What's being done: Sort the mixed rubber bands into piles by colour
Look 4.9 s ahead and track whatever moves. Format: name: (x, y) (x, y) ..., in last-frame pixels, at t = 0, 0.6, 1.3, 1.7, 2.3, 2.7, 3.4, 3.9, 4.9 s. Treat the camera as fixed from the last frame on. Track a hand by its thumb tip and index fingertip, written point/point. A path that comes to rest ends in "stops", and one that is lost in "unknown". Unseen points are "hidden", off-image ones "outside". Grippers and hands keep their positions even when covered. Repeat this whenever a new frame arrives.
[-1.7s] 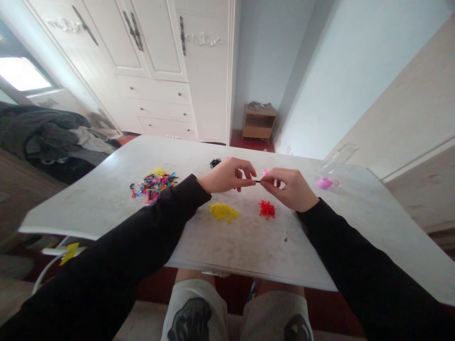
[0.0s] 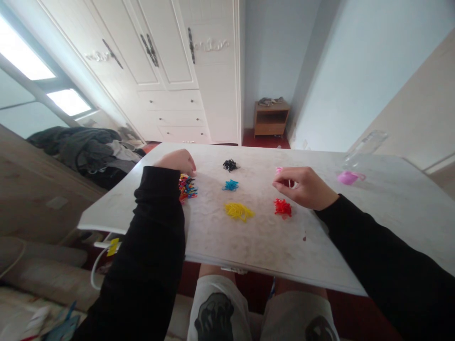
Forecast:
black rubber band: hidden hidden hidden (241, 163) (256, 176) (263, 174) (261, 178) (259, 180) (229, 159)
left hand: (193, 176)/(194, 173) (189, 178)/(193, 171) (200, 168)/(204, 162) (245, 164)/(240, 156) (260, 175)/(253, 168) (240, 177)/(240, 173) (247, 179)/(254, 173) (256, 179)/(257, 181) (227, 161)/(228, 159)
right hand: (276, 184)/(279, 190) (276, 186)/(279, 193) (275, 186)/(279, 193) (275, 186)/(275, 191) (265, 205)/(251, 187) (270, 191)/(262, 186) (270, 193)/(262, 189) (269, 196)/(258, 189) (271, 192)/(265, 192)

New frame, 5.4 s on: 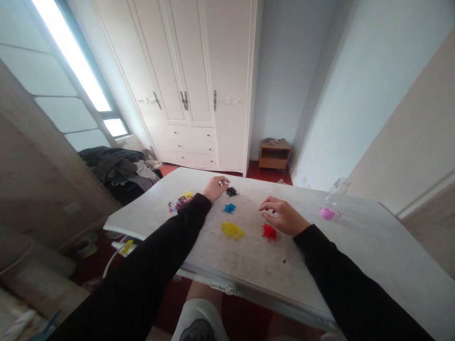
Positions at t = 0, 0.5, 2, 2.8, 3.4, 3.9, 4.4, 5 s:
red rubber band: hidden hidden hidden (257, 201) (258, 204) (267, 222) hidden hidden
black rubber band: hidden hidden hidden hidden hidden (251, 200) (251, 196) (231, 188)
left hand: (227, 185)/(229, 184) (181, 186)/(179, 184) (178, 197)/(177, 197) (252, 198)/(253, 200) (254, 205)/(254, 207) (253, 200)/(252, 200) (249, 196)/(250, 194) (231, 187)/(232, 186)
right hand: (263, 214)/(258, 214) (265, 212)/(261, 213) (267, 211)/(264, 212) (263, 204)/(260, 205) (262, 202)/(262, 206) (268, 223)/(269, 225) (279, 216)/(267, 214) (277, 207)/(268, 207)

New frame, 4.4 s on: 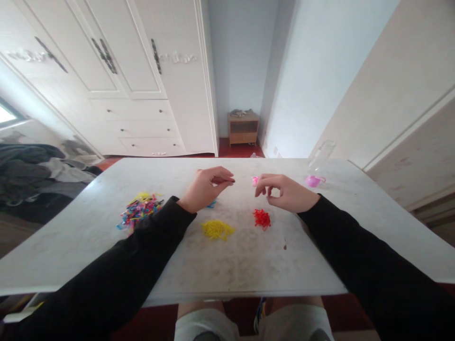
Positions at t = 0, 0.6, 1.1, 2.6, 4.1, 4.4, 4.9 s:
black rubber band: (233, 181) (206, 175) hidden hidden hidden hidden hidden
left hand: (232, 181)/(231, 178) (205, 173)/(206, 172) (204, 173)/(205, 174) (176, 160)/(178, 163) (124, 213)/(122, 213) (123, 217)/(121, 216) (116, 224)/(118, 215)
right hand: (271, 197)/(258, 198) (266, 187)/(256, 189) (264, 189)/(256, 192) (264, 190)/(257, 193) (261, 195)/(257, 199) stops

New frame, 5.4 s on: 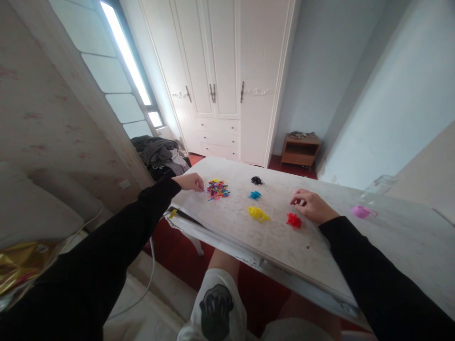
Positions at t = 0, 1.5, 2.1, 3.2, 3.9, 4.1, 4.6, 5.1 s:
blue rubber band: hidden (284, 193) (286, 193) (286, 194) (302, 182) (285, 192) (285, 194) (262, 191)
red rubber band: hidden hidden (288, 195) (288, 198) (306, 191) (289, 197) (288, 198) (286, 192)
left hand: (202, 192)/(201, 192) (281, 193)/(283, 195) (284, 197)/(284, 196) (283, 194)/(281, 196) (272, 179)/(271, 182) (280, 195)/(281, 190) (281, 194)/(280, 196) (258, 189)/(256, 191)
right hand: (298, 205)/(292, 207) (286, 197)/(282, 196) (290, 195)/(290, 197) (289, 195)/(289, 200) (305, 186)/(305, 190) (290, 194)/(290, 197) stops

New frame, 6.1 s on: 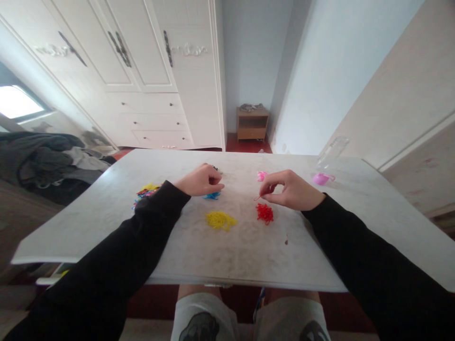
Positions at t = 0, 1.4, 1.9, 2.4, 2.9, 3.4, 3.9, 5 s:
black rubber band: hidden hidden hidden hidden hidden hidden (234, 167) (248, 180)
left hand: (221, 187)/(207, 185) (229, 163)/(222, 174) (147, 178)/(142, 182) (147, 198)/(147, 198) (140, 186)/(139, 189) (189, 170)/(187, 169) (236, 163)/(234, 162) (248, 184)/(245, 182)
right hand: (264, 196)/(262, 199) (265, 181)/(262, 184) (263, 174)/(261, 163) (262, 177)/(260, 163) (261, 178)/(259, 165) (261, 179)/(259, 168) (261, 179)/(256, 175) (251, 183)/(250, 187)

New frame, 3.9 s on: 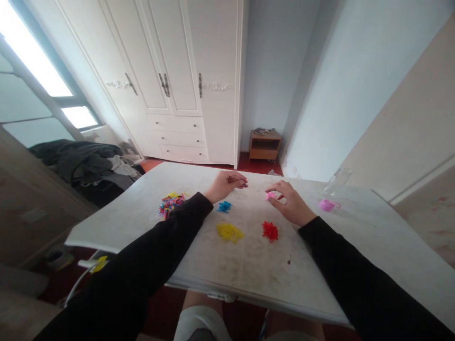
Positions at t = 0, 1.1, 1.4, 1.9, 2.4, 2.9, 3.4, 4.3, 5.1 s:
black rubber band: (245, 186) (257, 199) (258, 198) (257, 200) (251, 194) (245, 182) (257, 195) (229, 180) hidden
blue rubber band: hidden hidden hidden hidden hidden (238, 189) (253, 204) stops
left hand: (248, 183)/(246, 181) (256, 201)/(254, 200) (255, 202)/(253, 200) (255, 202)/(253, 202) (242, 186)/(239, 189) (246, 184)/(238, 184) (258, 200)/(251, 200) (228, 181)/(225, 183) (253, 207)/(252, 204)
right hand: (268, 199)/(265, 194) (259, 201)/(259, 204) (262, 201)/(260, 204) (260, 202)/(260, 206) (263, 203)/(263, 210) (262, 203)/(262, 209) (255, 208)/(255, 205) (262, 203)/(263, 207) (261, 203)/(260, 207)

